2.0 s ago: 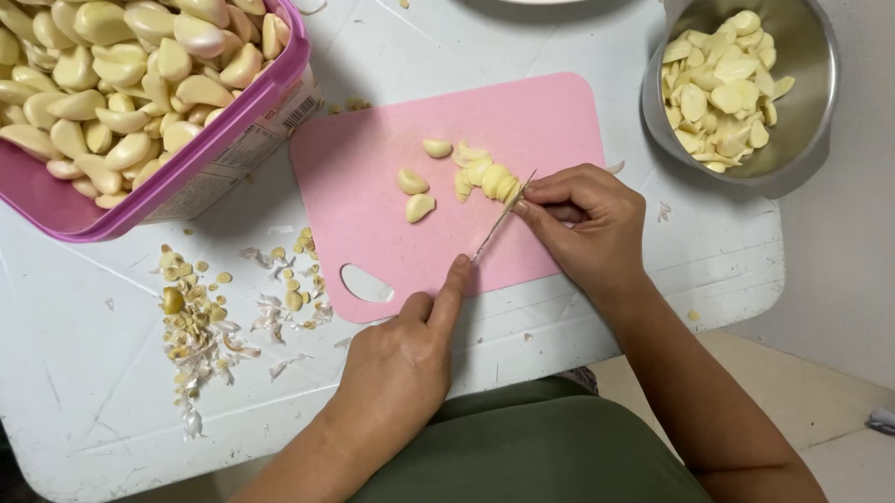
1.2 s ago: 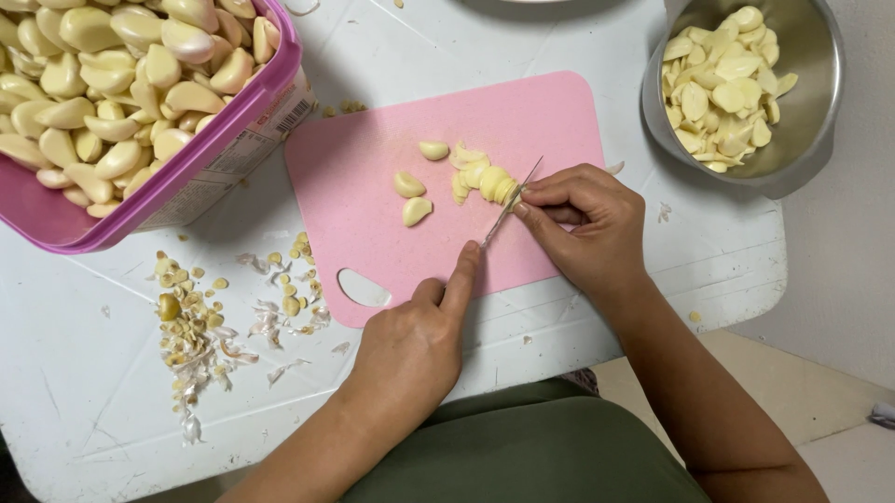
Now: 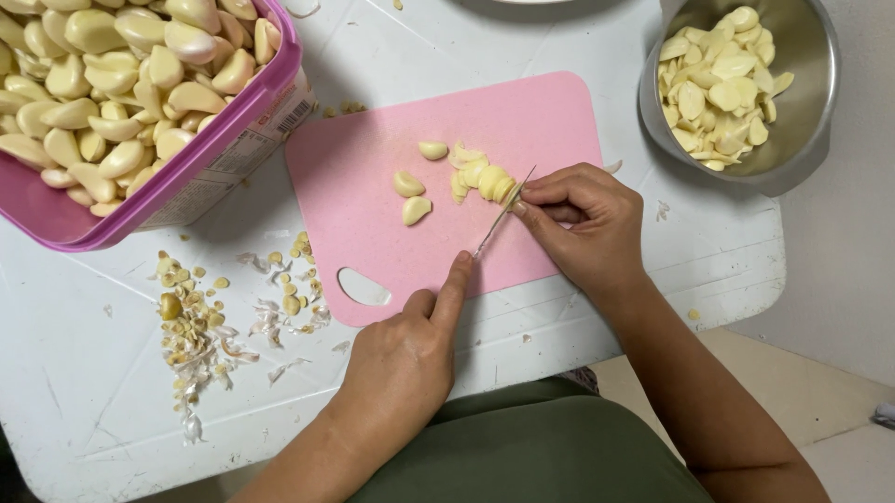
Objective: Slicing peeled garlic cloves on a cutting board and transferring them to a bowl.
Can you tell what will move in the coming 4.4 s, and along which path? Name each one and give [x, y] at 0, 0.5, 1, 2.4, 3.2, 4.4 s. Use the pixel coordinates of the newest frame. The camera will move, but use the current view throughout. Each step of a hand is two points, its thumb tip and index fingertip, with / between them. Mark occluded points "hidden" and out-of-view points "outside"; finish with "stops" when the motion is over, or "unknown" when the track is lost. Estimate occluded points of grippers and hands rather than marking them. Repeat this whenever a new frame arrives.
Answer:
small knife with green handle: [488, 236] [499, 221] [486, 235] [490, 231] [486, 242] [482, 243]
left hand: [418, 338]/[460, 257] [437, 317]/[473, 238] [415, 337]/[455, 256] [425, 331]/[464, 250] [419, 345]/[458, 264] [421, 340]/[455, 260]

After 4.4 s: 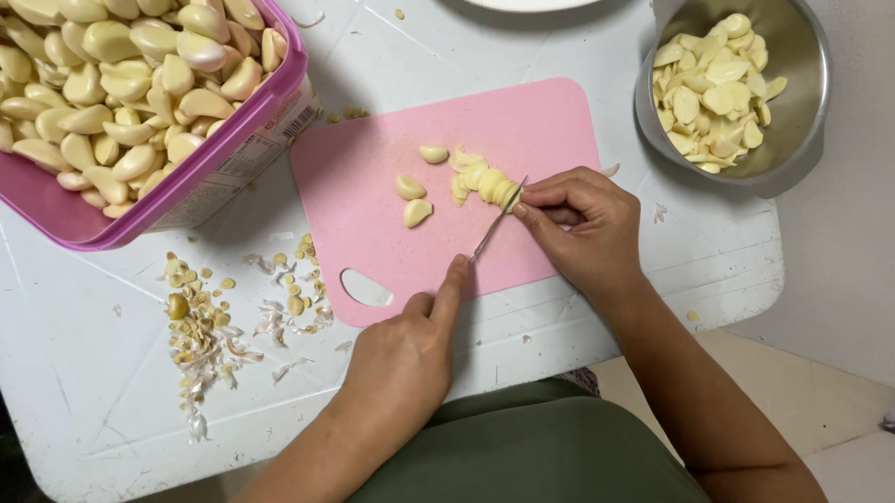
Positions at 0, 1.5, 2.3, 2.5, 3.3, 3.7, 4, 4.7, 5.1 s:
small knife with green handle: [482, 245] [503, 219] [487, 243] [490, 240] [500, 221] [489, 231] [484, 230] [474, 266] [476, 256]
peeled garlic clove: [515, 203] [516, 203] [516, 204] [516, 204] [517, 202] [516, 205] [603, 166] hidden hidden
peeled garlic clove: [434, 154] [434, 154] [434, 154] [434, 154] [434, 154] [434, 154] [434, 154] [424, 152] [515, 171]
left hand: [422, 340]/[456, 261] [444, 313]/[479, 236] [418, 344]/[457, 265] [422, 340]/[461, 262] [445, 315]/[477, 240] [427, 319]/[461, 246] [440, 297]/[459, 248] [449, 305]/[454, 247] [457, 306]/[457, 245]
right hand: [514, 205]/[523, 199] [512, 204]/[523, 198] [511, 205]/[524, 199] [510, 206]/[523, 198] [513, 204]/[524, 198] [505, 211]/[518, 196] [598, 177]/[617, 155] [432, 163]/[413, 151] [527, 177]/[514, 148]

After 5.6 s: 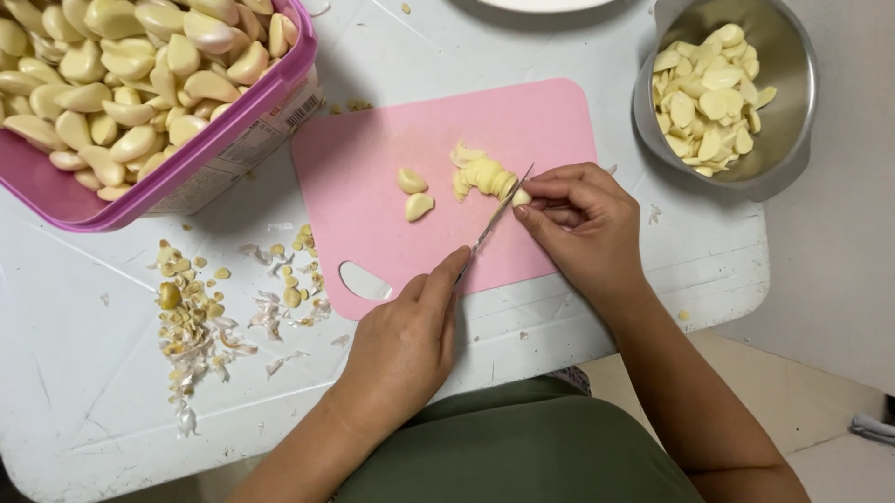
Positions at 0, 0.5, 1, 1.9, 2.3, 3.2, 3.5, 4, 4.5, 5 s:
left hand: [448, 304]/[462, 249] [444, 311]/[460, 252] [438, 321]/[458, 254] [430, 330]/[457, 258] [429, 322]/[460, 251] [419, 335]/[451, 263] [418, 336]/[453, 265] [416, 338]/[453, 267] [425, 326]/[463, 254] [424, 325]/[462, 255]

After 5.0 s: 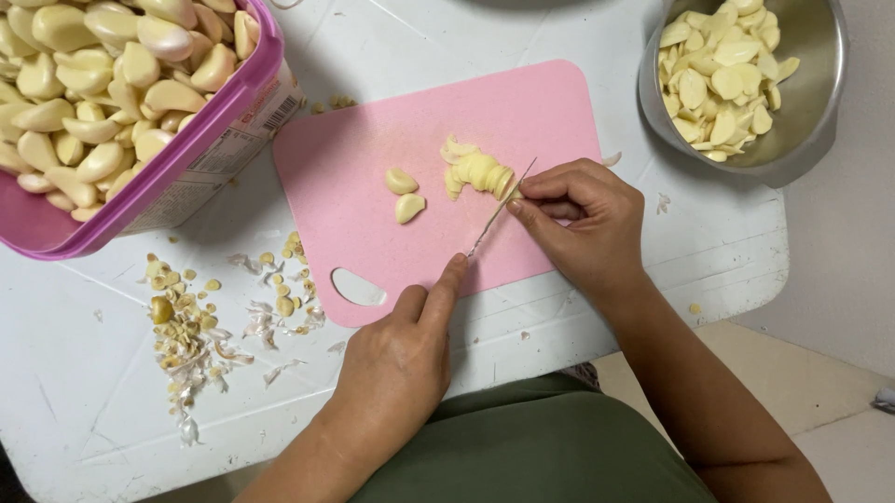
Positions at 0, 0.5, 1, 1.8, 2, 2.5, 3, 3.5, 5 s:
small knife with green handle: [487, 229] [478, 243] [485, 233] [481, 234] [480, 239] [484, 234] [493, 219] [474, 238] [500, 210]
left hand: [420, 331]/[457, 259] [407, 351]/[449, 273] [413, 338]/[457, 262] [419, 333]/[454, 259] [415, 340]/[451, 267] [414, 342]/[456, 263] [430, 321]/[467, 244] [418, 333]/[448, 262] [442, 309]/[476, 234]

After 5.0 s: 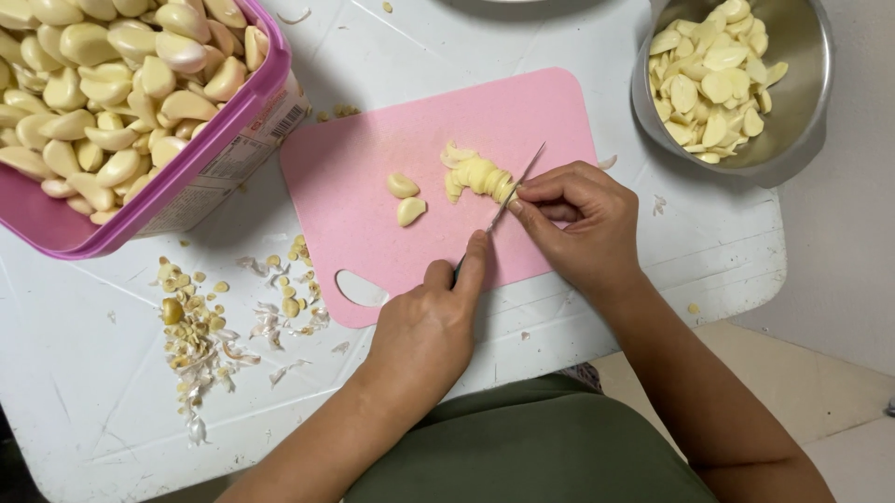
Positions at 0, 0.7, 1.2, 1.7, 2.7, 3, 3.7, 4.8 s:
small knife with green handle: [499, 212] [477, 244] [484, 237] [493, 225] [475, 248] [479, 243] [493, 224] [480, 245]
left hand: [443, 309]/[476, 235] [417, 340]/[450, 271] [420, 337]/[458, 262] [433, 321]/[469, 248] [419, 344]/[448, 273] [421, 339]/[453, 267] [435, 319]/[469, 246] [417, 346]/[453, 272]

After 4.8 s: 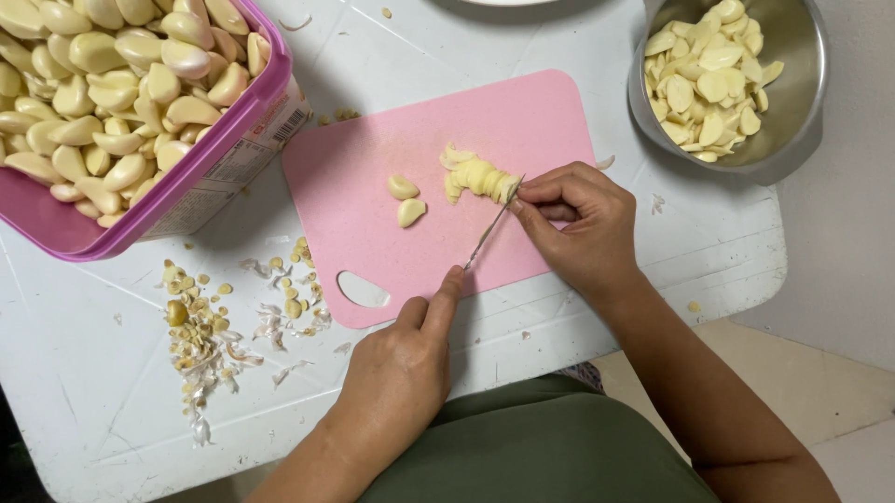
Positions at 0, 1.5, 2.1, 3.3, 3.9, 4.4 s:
small knife with green handle: [480, 245] [475, 251] [483, 238] [460, 242] [461, 264] [462, 270]
peeled garlic clove: [513, 200] [513, 198] [515, 198] [542, 190] hidden hidden
left hand: [418, 345]/[453, 271] [421, 351]/[448, 276] [425, 332]/[458, 258] [420, 312]/[434, 263] [437, 307]/[442, 272] [434, 314]/[443, 286]
right hand: [510, 202]/[520, 194] [510, 201]/[519, 195] [512, 201]/[519, 197] [532, 198]/[542, 184] [539, 116]/[539, 81] [412, 177]/[388, 163]

